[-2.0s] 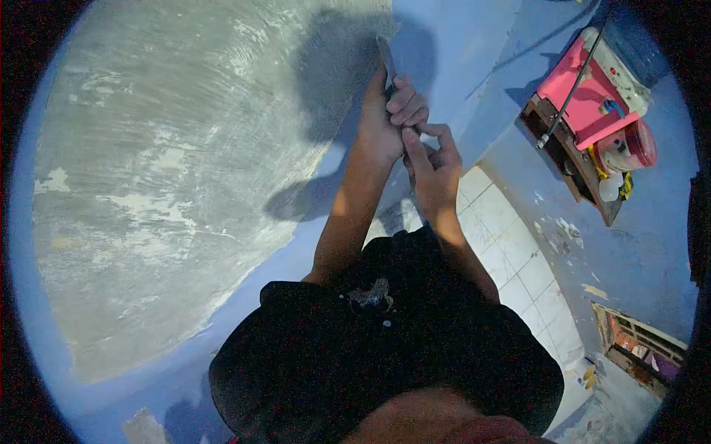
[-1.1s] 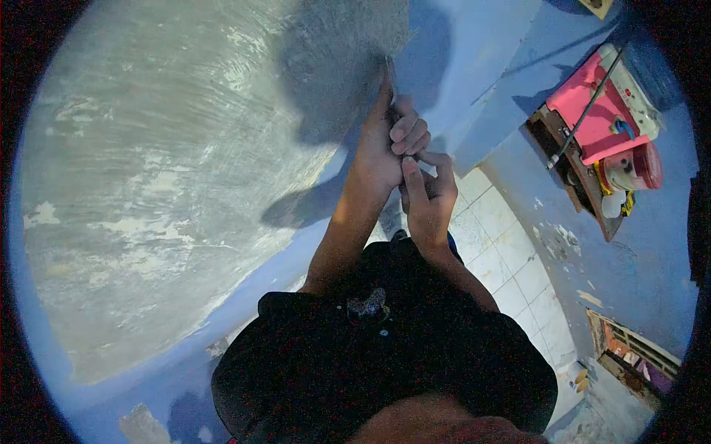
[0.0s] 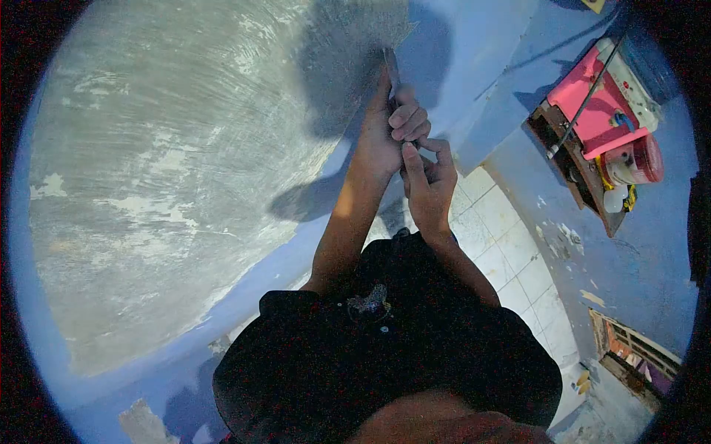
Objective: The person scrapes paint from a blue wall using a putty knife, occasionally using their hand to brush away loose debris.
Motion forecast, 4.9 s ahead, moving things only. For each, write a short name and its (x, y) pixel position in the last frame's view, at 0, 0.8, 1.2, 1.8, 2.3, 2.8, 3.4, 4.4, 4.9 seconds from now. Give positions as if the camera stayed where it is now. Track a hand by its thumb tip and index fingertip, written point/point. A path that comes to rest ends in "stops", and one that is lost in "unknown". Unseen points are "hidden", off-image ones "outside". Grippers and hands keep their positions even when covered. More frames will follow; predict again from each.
metal putty knife with black handle: (396, 91) (408, 77) (399, 87) (407, 76) (420, 65) (411, 71) (406, 85) (426, 76) (428, 77)
left hand: (374, 71)/(399, 99) (396, 48)/(417, 75) (384, 58)/(404, 90) (387, 50)/(409, 80) (399, 36)/(424, 66) (389, 50)/(412, 78) (389, 59)/(410, 87) (422, 44)/(451, 63) (417, 34)/(452, 50)
right hand: (410, 149)/(416, 144) (421, 135)/(423, 134) (415, 142)/(418, 139) (420, 133)/(424, 130) (432, 120)/(436, 121) (426, 126)/(431, 126) (424, 133)/(428, 132) (437, 123)/(438, 116) (441, 123)/(433, 133)

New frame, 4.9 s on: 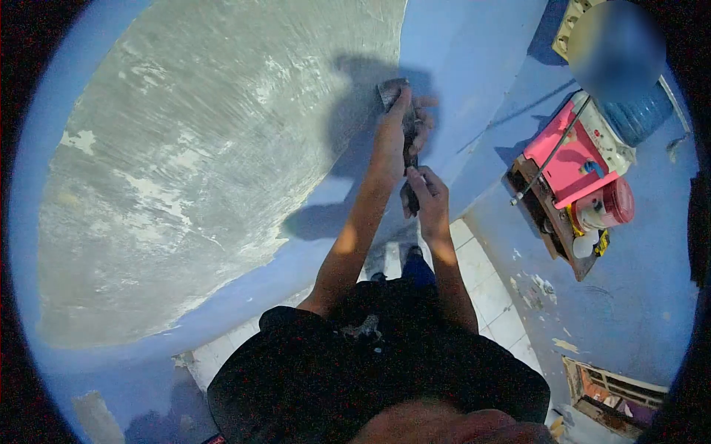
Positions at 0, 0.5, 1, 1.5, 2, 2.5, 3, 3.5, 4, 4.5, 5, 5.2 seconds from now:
metal putty knife with black handle: (408, 127) (409, 131) (411, 127) (411, 125) (411, 118) (409, 124) (411, 123) (409, 83) (409, 123) (409, 90) (408, 121) (410, 124)
left hand: (403, 89)/(431, 105) (402, 92)/(427, 105) (396, 92)/(420, 115) (401, 88)/(422, 114) (400, 78)/(420, 106) (401, 84)/(420, 112) (402, 85)/(420, 112) (395, 39)/(423, 68) (400, 90)/(418, 109) (403, 54)/(420, 75) (400, 87)/(418, 107) (400, 91)/(419, 110)
right hand: (415, 168)/(407, 176) (421, 162)/(414, 177) (426, 158)/(424, 173) (425, 158)/(423, 180) (427, 156)/(424, 180) (424, 158)/(416, 181) (425, 162)/(422, 187) (426, 127)/(421, 155) (423, 160)/(420, 183) (426, 133)/(425, 161) (425, 158)/(416, 183) (426, 160)/(419, 186)

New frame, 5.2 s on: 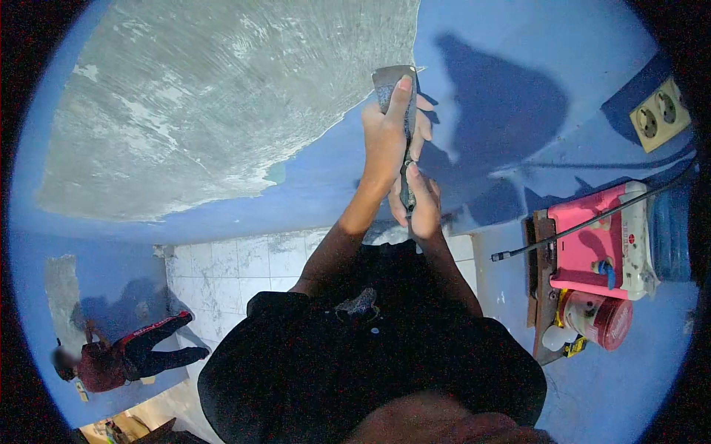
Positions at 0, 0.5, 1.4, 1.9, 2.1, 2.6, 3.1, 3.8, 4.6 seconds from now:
metal putty knife with black handle: (410, 121) (417, 67) (412, 120) (413, 95) (414, 82) (413, 116) (412, 108) (405, 115) (416, 123)
left hand: (404, 79)/(426, 109) (407, 17)/(438, 57) (403, 78)/(429, 105) (400, 46)/(428, 77) (404, 26)/(429, 57) (408, 76)/(426, 102) (405, 65)/(425, 96) (402, 66)/(419, 96) (409, 79)/(426, 110)
right hand: (416, 167)/(398, 191) (429, 125)/(411, 161) (420, 163)/(403, 171) (421, 141)/(409, 150) (425, 130)/(408, 144) (421, 165)/(402, 192) (420, 159)/(405, 194) (416, 160)/(400, 190) (425, 168)/(408, 193)

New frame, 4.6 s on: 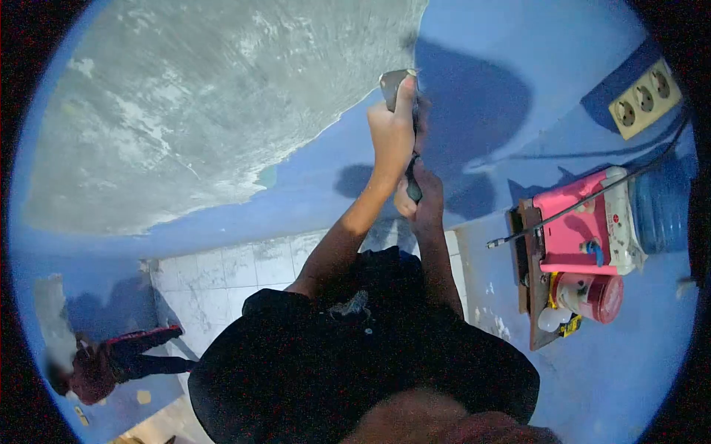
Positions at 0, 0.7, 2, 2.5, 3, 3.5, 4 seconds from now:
metal putty knife with black handle: (413, 122) (421, 119) (415, 117) (420, 92) (417, 110) (416, 121) (420, 105)
left hand: (409, 80)/(423, 110) (417, 72)/(434, 104) (418, 67)/(429, 100) (417, 54)/(434, 86) (417, 64)/(431, 92) (417, 70)/(432, 100) (422, 62)/(437, 92)
right hand: (420, 164)/(405, 189) (433, 155)/(419, 184) (423, 156)/(410, 189) (434, 146)/(417, 178) (427, 153)/(414, 184) (429, 158)/(415, 190) (432, 153)/(418, 184)

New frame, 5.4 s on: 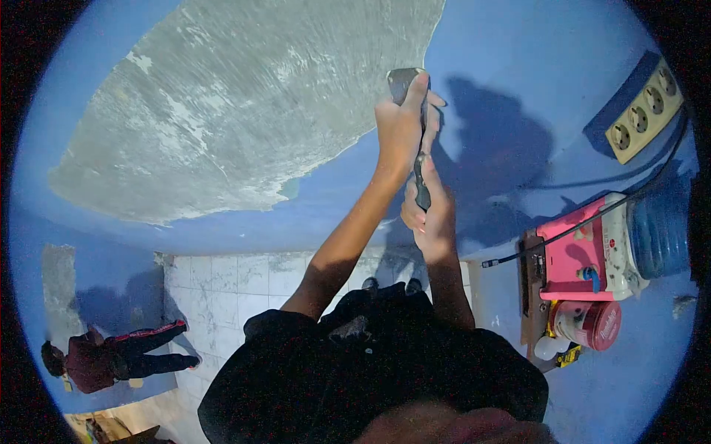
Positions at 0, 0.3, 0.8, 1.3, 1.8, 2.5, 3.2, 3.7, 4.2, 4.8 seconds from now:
metal putty knife with black handle: (422, 120) (424, 113) (424, 118) (421, 127) (425, 125) (423, 130) (425, 124) (430, 93) (419, 150) (421, 129)
left hand: (423, 80)/(436, 110) (425, 74)/(438, 105) (427, 73)/(435, 103) (424, 74)/(436, 104) (426, 84)/(439, 113) (425, 82)/(437, 111) (428, 74)/(440, 98) (428, 51)/(445, 83) (420, 114)/(433, 138) (422, 87)/(436, 116)
right hand: (431, 165)/(417, 197) (432, 162)/(417, 192) (433, 158)/(419, 188) (434, 162)/(419, 191) (435, 168)/(418, 193) (432, 166)/(415, 193) (437, 161)/(423, 190) (442, 149)/(428, 185) (426, 181)/(413, 210) (431, 167)/(417, 199)

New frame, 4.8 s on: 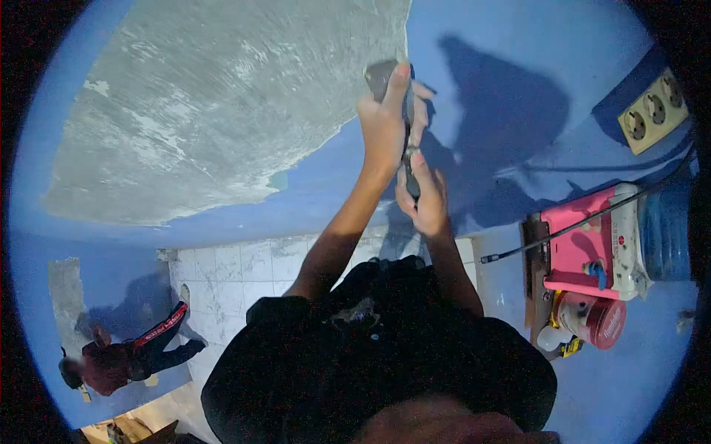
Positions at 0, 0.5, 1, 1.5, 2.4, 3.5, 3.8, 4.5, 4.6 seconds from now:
metal putty knife with black handle: (407, 115) (412, 137) (411, 136) (408, 135) (411, 132) (413, 107) (411, 116) (411, 128) (410, 133)
left hand: (403, 68)/(424, 100) (410, 90)/(426, 118) (405, 93)/(425, 120) (402, 98)/(424, 125) (405, 95)/(425, 125) (408, 71)/(423, 104) (411, 79)/(424, 112) (413, 81)/(425, 114) (414, 88)/(424, 121)
right hand: (421, 156)/(407, 192) (427, 180)/(412, 205) (425, 179)/(410, 207) (421, 177)/(405, 206) (423, 173)/(405, 202) (424, 159)/(408, 193) (423, 166)/(406, 191) (423, 166)/(405, 188) (424, 170)/(406, 196)

